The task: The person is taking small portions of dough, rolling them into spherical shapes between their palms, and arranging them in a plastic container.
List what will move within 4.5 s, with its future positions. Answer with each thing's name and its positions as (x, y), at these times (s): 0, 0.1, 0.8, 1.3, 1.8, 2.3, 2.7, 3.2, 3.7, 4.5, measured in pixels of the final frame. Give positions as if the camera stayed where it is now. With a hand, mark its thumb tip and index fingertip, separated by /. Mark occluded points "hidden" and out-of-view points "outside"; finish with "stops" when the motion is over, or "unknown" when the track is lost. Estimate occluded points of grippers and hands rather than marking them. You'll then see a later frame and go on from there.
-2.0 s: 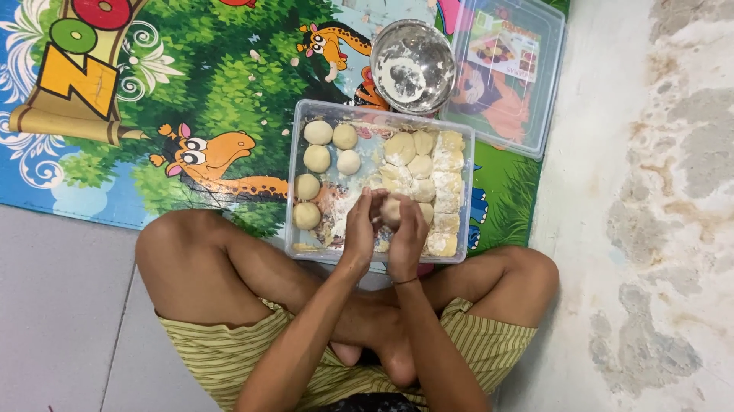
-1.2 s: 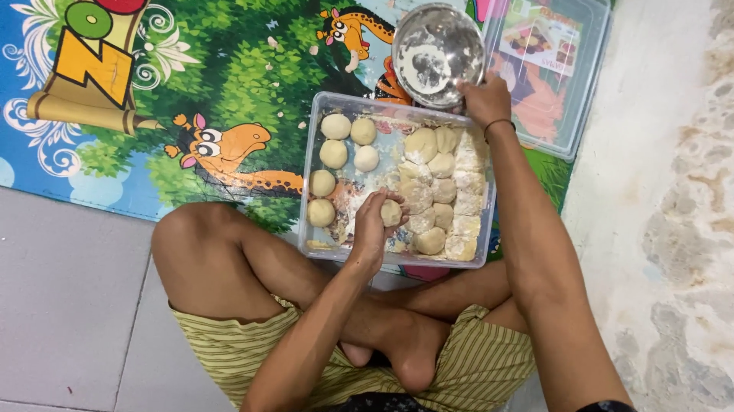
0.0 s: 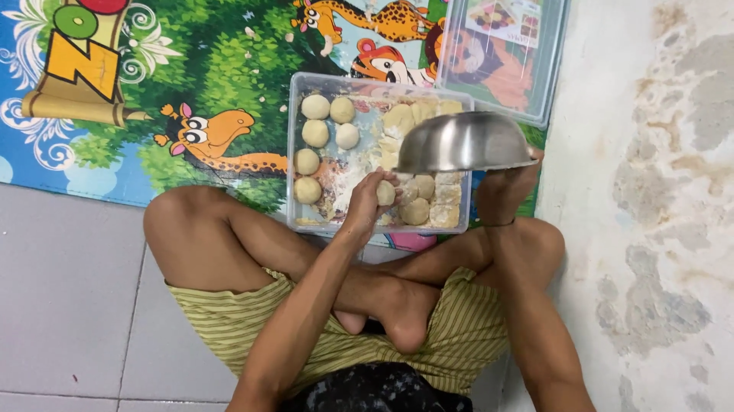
stainless steel flour bowl: (467, 142) (452, 137) (415, 164) (423, 157) (452, 141) (437, 156) (490, 139) (481, 69) outside (392, 15)
left hand: (379, 172)/(393, 178) (376, 170)/(392, 176) (364, 166)/(372, 167) (369, 175)/(381, 170) (375, 170)/(387, 175) (377, 171)/(383, 172) (379, 171)/(388, 174) (381, 171)/(386, 180) (377, 161)/(388, 173) (382, 163)/(388, 176)
right hand: (512, 147)/(507, 154) (505, 144)/(499, 148) (467, 153)/(471, 161) (477, 161)/(474, 160) (509, 160)/(502, 165) (491, 160)/(488, 164) (533, 156)/(533, 153) (502, 107)/(502, 105) (459, 22)/outside (411, 72)/(420, 49)

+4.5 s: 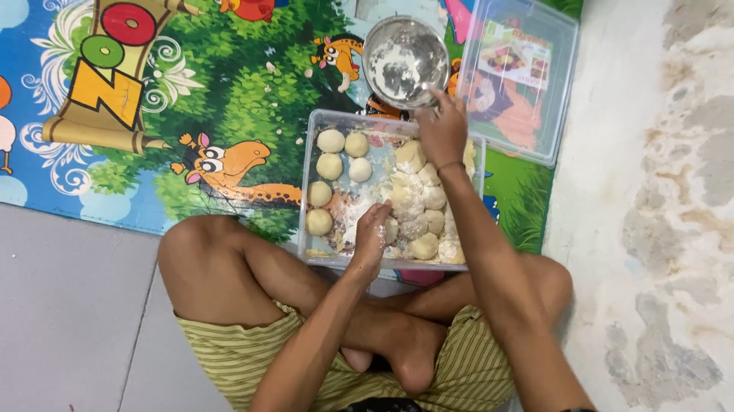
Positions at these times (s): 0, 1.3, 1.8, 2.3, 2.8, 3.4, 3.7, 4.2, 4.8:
small dough ball: (390, 230) (408, 225) (388, 230) hidden hidden hidden hidden (406, 253) (418, 263)
left hand: (387, 200)/(393, 214) (399, 218)/(400, 204) (377, 201)/(388, 219) (411, 216)/(409, 215) (437, 256)/(433, 204) (386, 204)/(381, 178) (380, 200)/(388, 204) (380, 198)/(412, 199) (388, 197)/(406, 205)
right hand: (418, 112)/(428, 89) (417, 206)/(418, 202) (444, 209)/(439, 205) (422, 216)/(402, 217) (433, 223)/(409, 209) (401, 232)/(379, 219) (396, 236)/(382, 228) (427, 223)/(416, 238) (440, 225)/(428, 232)

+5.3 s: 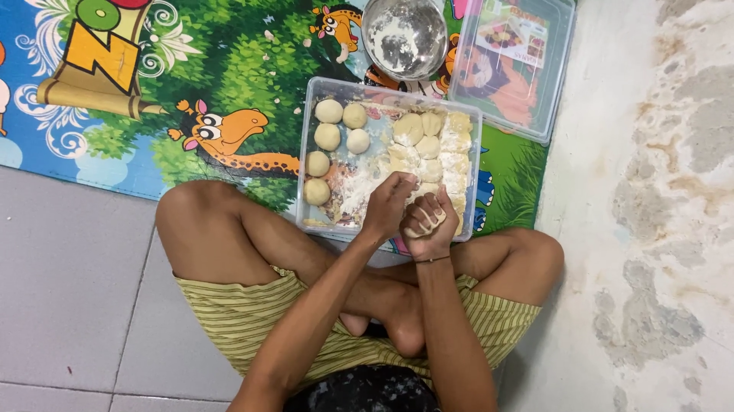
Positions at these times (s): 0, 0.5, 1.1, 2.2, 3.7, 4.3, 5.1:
small dough ball: (424, 222) (426, 222) (397, 205) (406, 200) hidden (422, 220) (419, 227)
left hand: (413, 180)/(419, 183) (433, 202)/(423, 166) (397, 174)/(379, 151) (391, 166)/(408, 195) (390, 184)/(384, 150) (410, 181)/(411, 166) (403, 176)/(407, 165)
right hand: (446, 188)/(443, 214) (421, 200)/(438, 169) (392, 204)/(395, 177) (418, 181)/(417, 170) (404, 189)/(393, 206) (451, 184)/(434, 219) (456, 186)/(437, 209)

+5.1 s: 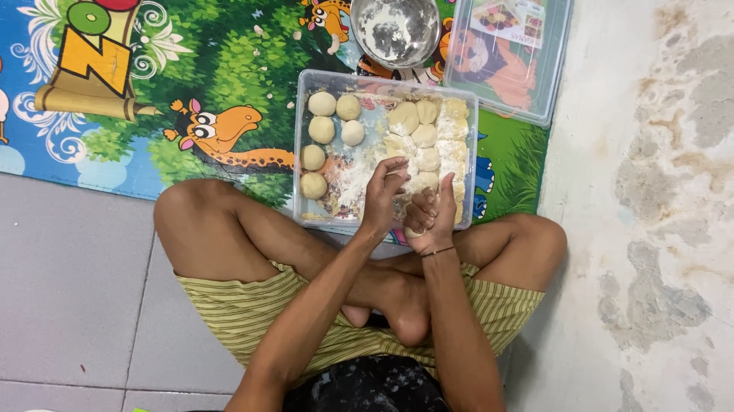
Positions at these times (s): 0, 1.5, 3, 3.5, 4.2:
small dough ball: (420, 221) hidden hidden hidden (418, 202)
left hand: (400, 170)/(404, 158) (452, 221)/(447, 221) (405, 180)/(396, 145) (381, 160)/(349, 131) (400, 174)/(389, 149)
right hand: (456, 178)/(436, 201) (468, 208)/(441, 188) (422, 167)/(416, 144) (403, 177)/(386, 183) (442, 175)/(429, 204)

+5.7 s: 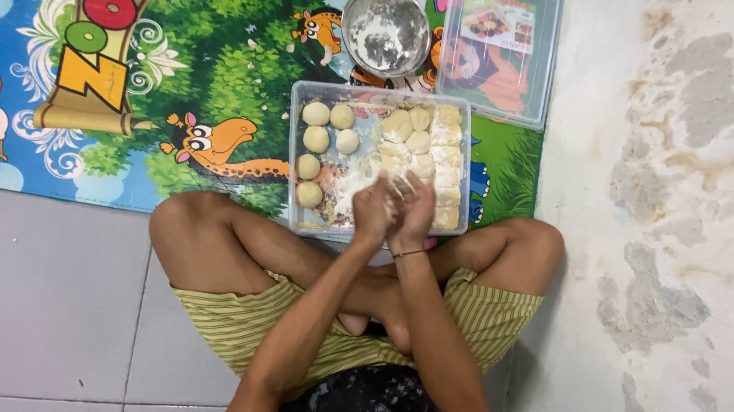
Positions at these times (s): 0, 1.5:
small dough ball: (398, 192) (382, 212)
left hand: (381, 172)/(395, 197) (312, 173)/(314, 145)
right hand: (432, 180)/(410, 171) (408, 176)/(390, 194)

